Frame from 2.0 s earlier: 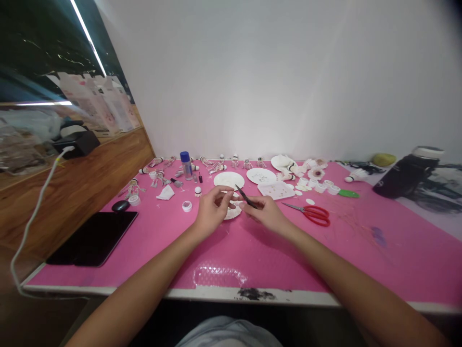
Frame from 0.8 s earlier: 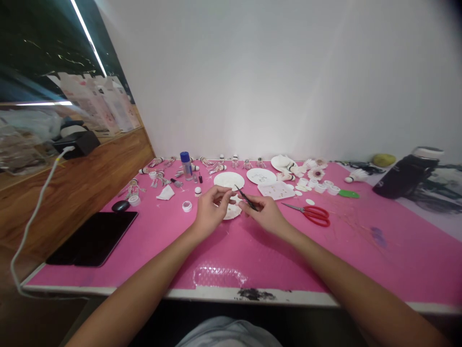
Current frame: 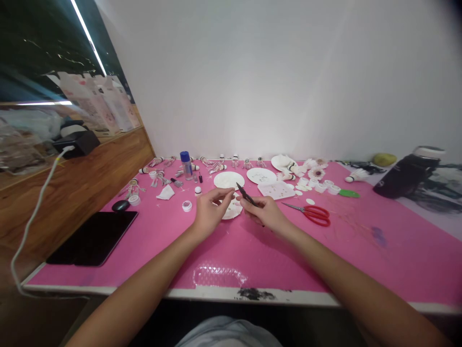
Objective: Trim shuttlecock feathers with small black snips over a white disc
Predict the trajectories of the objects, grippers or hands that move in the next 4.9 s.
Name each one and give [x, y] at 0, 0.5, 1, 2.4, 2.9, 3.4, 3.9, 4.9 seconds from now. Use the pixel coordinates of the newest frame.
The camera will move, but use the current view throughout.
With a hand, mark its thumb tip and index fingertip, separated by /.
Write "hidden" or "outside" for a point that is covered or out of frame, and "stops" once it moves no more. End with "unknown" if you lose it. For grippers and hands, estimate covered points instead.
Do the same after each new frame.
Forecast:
right hand: [240, 199]/[247, 214] [240, 200]/[236, 200] [238, 204]/[235, 204] [238, 203]/[234, 195] stops

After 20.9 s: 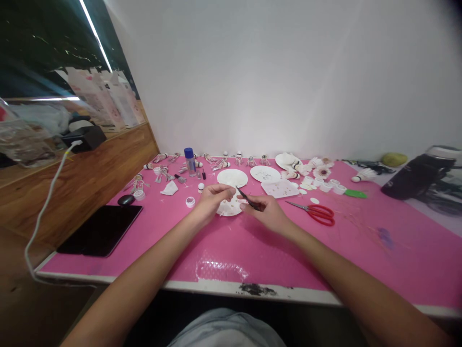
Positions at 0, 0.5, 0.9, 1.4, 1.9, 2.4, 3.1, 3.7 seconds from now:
small black snips: [249, 200] [249, 199] [250, 199] [251, 199] [252, 198] [252, 197] [260, 192] [255, 198]
left hand: [235, 190]/[235, 194] [237, 191]/[236, 194] [238, 191]/[237, 194] [239, 191]/[239, 192] [238, 190]/[238, 193] [242, 193]/[239, 193] [237, 190]/[235, 190] [244, 195]/[243, 197]
right hand: [240, 206]/[235, 199] [241, 206]/[237, 195] [240, 205]/[238, 194] [241, 203]/[238, 192] [242, 203]/[240, 191] [242, 202]/[239, 191] [249, 193]/[251, 194] [240, 206]/[247, 201]

